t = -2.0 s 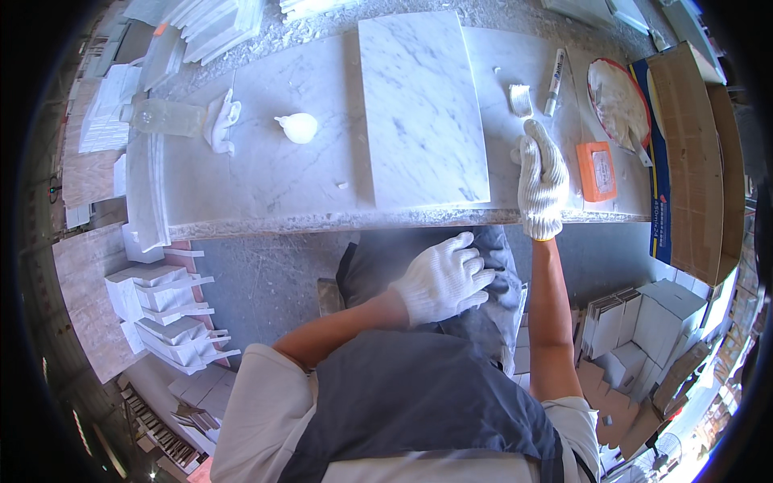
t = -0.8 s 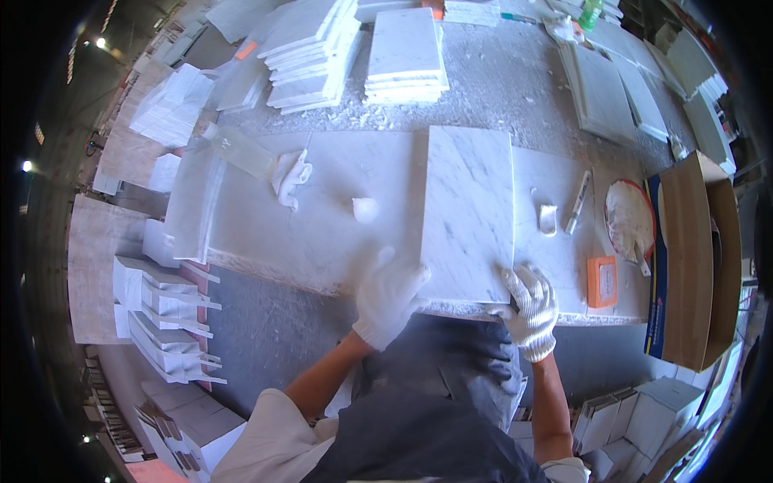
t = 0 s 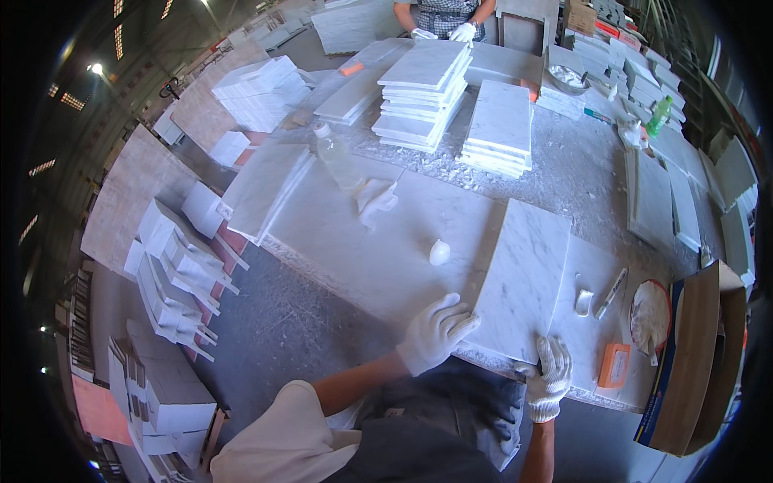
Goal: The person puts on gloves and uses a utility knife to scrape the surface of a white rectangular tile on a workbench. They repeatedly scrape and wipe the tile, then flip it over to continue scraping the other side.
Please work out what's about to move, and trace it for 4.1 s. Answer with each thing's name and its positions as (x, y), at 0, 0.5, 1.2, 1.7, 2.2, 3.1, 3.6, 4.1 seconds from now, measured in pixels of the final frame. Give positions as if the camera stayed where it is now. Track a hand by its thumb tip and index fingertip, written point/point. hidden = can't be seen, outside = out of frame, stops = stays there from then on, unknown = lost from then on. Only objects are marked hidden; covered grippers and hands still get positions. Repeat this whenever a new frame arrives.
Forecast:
metal utility knife blade: (652, 351) (652, 351) (652, 351) (659, 347) (649, 338) (645, 334) (546, 346) (505, 336)
left hand: (462, 337)/(478, 317) (470, 329)/(477, 309) (468, 326)/(471, 302) (465, 326)/(471, 302) (467, 326)/(471, 303) (471, 329)/(474, 304) (471, 325)/(474, 311) (469, 322)/(470, 316)
right hand: (514, 364)/(542, 340) (522, 356)/(543, 330) (646, 372)/(664, 365) (661, 361)/(666, 354) (652, 343)/(655, 338) (650, 348)/(651, 344) (561, 360)/(560, 353) (517, 353)/(519, 345)

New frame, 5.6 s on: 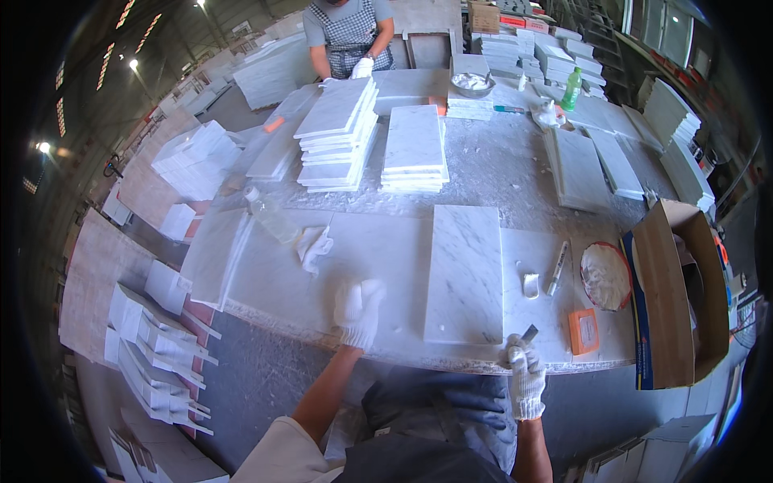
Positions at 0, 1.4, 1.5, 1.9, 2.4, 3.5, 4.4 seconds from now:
metal utility knife blade: (528, 337) (538, 307) (542, 303) (536, 304) (541, 313) (476, 344) (451, 323)
small white squeeze bottle: (366, 291) (361, 301) (362, 301) (362, 304) (374, 317) (376, 330) (378, 330)
left hand: (379, 295)/(372, 288) (390, 301)/(382, 307) (391, 300)/(382, 305) (392, 306)/(386, 310) (396, 318)/(391, 310) (392, 332)/(379, 318) (394, 333)/(382, 322)
right hand: (515, 350)/(514, 343) (535, 321)/(539, 310) (537, 318)/(544, 305) (534, 313)/(542, 300) (538, 325)/(545, 312) (479, 365)/(482, 334) (462, 342)/(457, 321)

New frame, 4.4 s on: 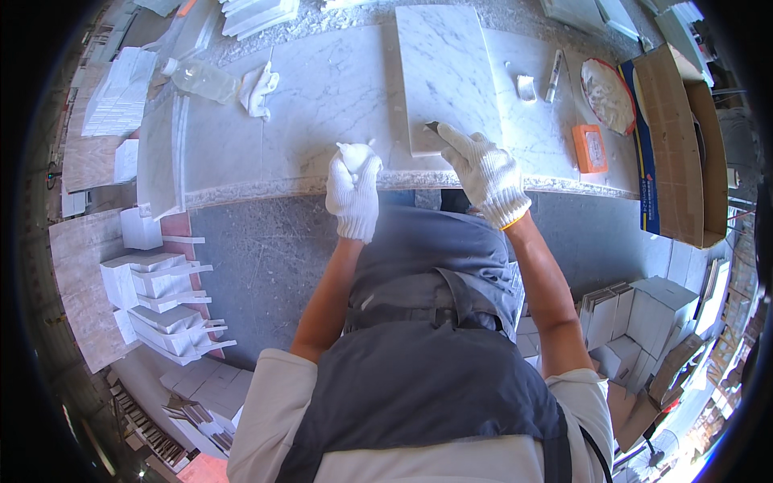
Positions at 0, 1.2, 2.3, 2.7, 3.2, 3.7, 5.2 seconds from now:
metal utility knife blade: (440, 132) (431, 135) (515, 110) (514, 109) (513, 110) (513, 110) (524, 116)
small white squeeze bottle: (354, 156) (360, 151) (382, 140) (385, 138) (386, 135) (388, 135) (313, 111)
left hand: (373, 156)/(356, 148) (376, 157)/(363, 143) (383, 149)/(379, 126) (386, 144)/(386, 123) (383, 142)/(389, 120) (381, 137)/(390, 122) (325, 111)/(309, 104)
right hand: (457, 153)/(446, 129) (441, 158)/(433, 131) (508, 134)/(516, 112) (505, 134)/(515, 112) (506, 133)/(515, 111) (506, 133)/(515, 112) (517, 140)/(528, 111)

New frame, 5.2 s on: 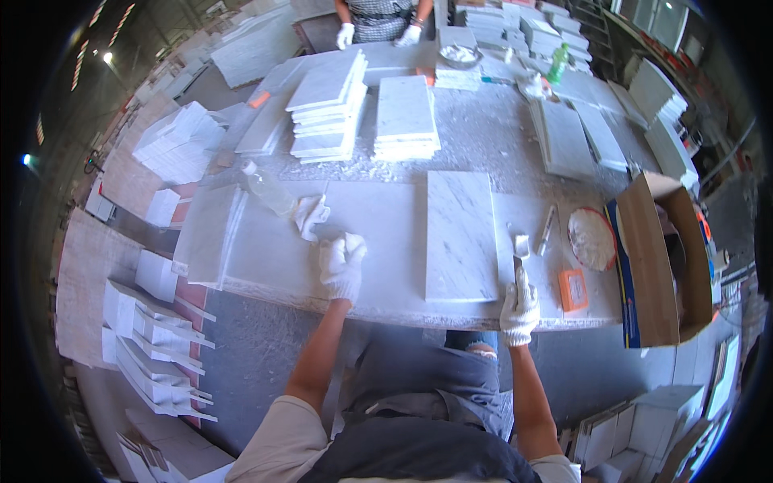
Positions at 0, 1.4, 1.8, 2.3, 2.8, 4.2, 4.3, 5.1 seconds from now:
metal utility knife blade: (518, 268) (520, 268) (523, 268) (524, 268) (517, 270) (508, 273) (509, 273) (489, 295)
left hand: (361, 248)/(349, 239) (367, 250)/(348, 236) (365, 250)/(347, 237) (365, 249)/(347, 237) (364, 251)/(344, 236) (425, 310)/(417, 280) unknown
right hand: (511, 288)/(521, 264) (516, 288)/(525, 267) (519, 287)/(527, 269) (520, 285)/(532, 268) (514, 287)/(522, 275) (511, 287)/(517, 278) (511, 287)/(517, 278) (481, 311)/(484, 299)

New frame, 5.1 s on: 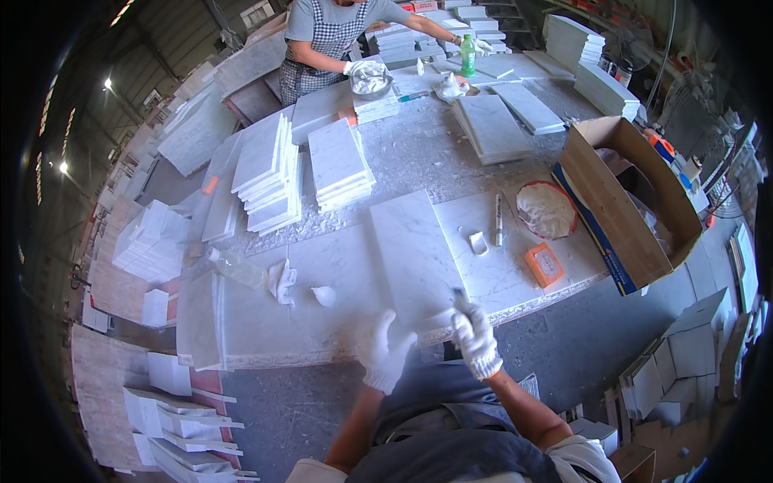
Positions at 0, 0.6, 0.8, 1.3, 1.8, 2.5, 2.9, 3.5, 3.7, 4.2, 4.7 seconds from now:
metal utility knife blade: (460, 301) (429, 340) (462, 329) (457, 351) (468, 336) (452, 305) (417, 296) (409, 294) (405, 293) (406, 293) (404, 305)
left hand: (411, 337)/(391, 315) (410, 337)/(408, 330) (397, 331)/(378, 312) (417, 309)/(401, 283) (413, 308)/(402, 287) (397, 313)/(375, 292) (412, 329)/(403, 313) stops
right hand: (457, 318)/(458, 305) (434, 352)/(430, 349) (461, 345)/(458, 340) (462, 367)/(453, 363) (467, 352)/(460, 344) (467, 326)/(460, 303) (434, 308)/(427, 291) (429, 302)/(418, 286) (426, 300)/(412, 284) (426, 298)/(410, 285) (432, 312)/(414, 298)

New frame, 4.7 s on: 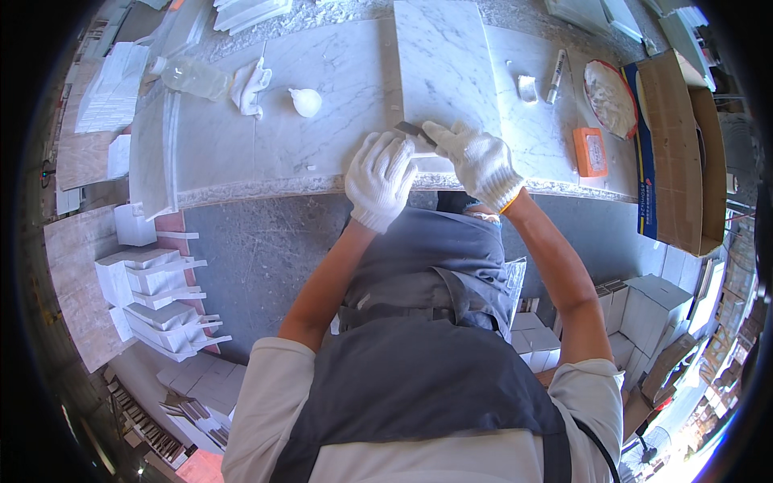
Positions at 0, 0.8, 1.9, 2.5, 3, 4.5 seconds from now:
metal utility knife blade: (414, 132) (422, 125) (419, 113) (408, 123) (412, 124) (415, 109)
right hand: (449, 150)/(431, 126) (439, 134)/(424, 115) (436, 122)/(418, 105) (443, 125)/(418, 109) (433, 130)/(415, 111) (433, 126)/(424, 113)

